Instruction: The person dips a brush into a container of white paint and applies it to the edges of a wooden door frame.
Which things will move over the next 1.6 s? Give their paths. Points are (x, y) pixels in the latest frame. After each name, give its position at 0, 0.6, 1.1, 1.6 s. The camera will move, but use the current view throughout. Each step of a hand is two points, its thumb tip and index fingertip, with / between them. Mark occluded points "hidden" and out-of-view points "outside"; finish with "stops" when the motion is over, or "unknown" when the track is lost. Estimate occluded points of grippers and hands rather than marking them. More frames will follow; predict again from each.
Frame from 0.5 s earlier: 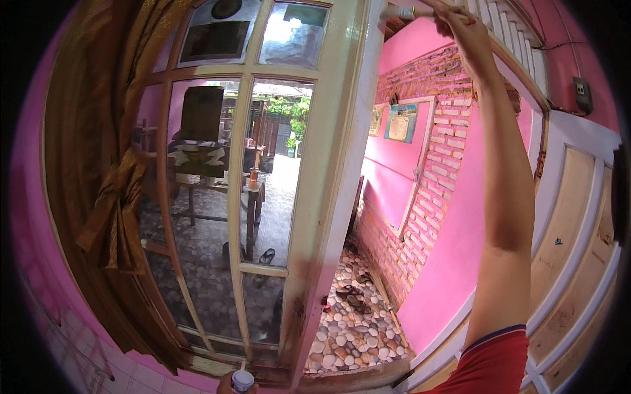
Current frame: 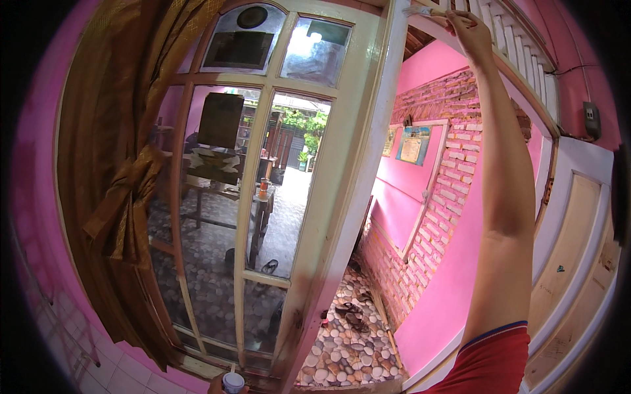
paintbrush with wooden handle: (434, 14) (421, 156) (300, 377) (295, 391)
small container of white paint: (233, 383) (233, 390) (250, 392) (267, 392)
left hand: (248, 388)/(229, 375) outside/(232, 382) outside/(250, 380) outside/(268, 378)
right hand: (448, 13)/(449, 13) (459, 178)/(454, 175) (322, 372)/(320, 373) (308, 390)/(310, 390)

